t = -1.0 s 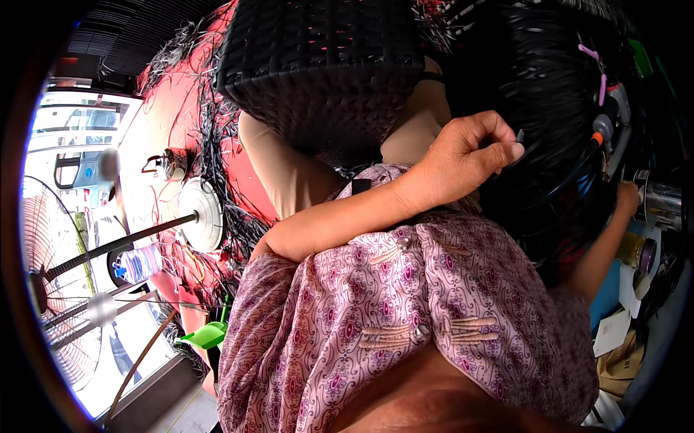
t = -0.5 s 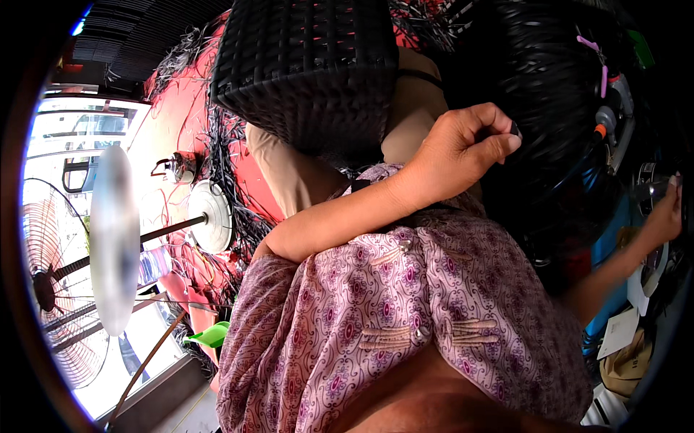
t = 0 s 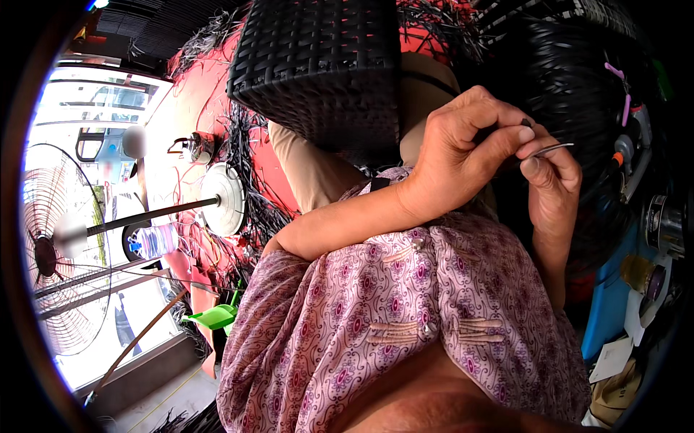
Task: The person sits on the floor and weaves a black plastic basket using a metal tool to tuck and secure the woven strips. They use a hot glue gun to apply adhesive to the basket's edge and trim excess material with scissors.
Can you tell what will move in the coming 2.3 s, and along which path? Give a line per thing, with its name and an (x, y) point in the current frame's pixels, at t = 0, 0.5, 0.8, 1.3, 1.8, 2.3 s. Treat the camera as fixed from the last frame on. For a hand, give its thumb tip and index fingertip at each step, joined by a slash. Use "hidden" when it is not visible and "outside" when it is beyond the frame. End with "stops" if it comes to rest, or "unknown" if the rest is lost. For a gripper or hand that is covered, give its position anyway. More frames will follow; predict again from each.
pointed metal weaving tool: (548, 149) (554, 114) (500, 84) (191, 120) (192, 93) (305, 90)
black plastic weaving strip: (527, 123) (497, 103) (478, 92) (447, 77) (432, 69) (416, 76)
left hand: (518, 134)/(522, 127) (529, 151)/(515, 94) (475, 128)/(468, 80) (200, 118)/(198, 105) (199, 103)/(194, 93) (272, 108)/(294, 74)
right hand: (523, 163)/(518, 155) (532, 118)/(527, 111) (511, 99)/(499, 77) (456, 90)/(446, 70) (427, 75)/(415, 62) (413, 84)/(406, 67)

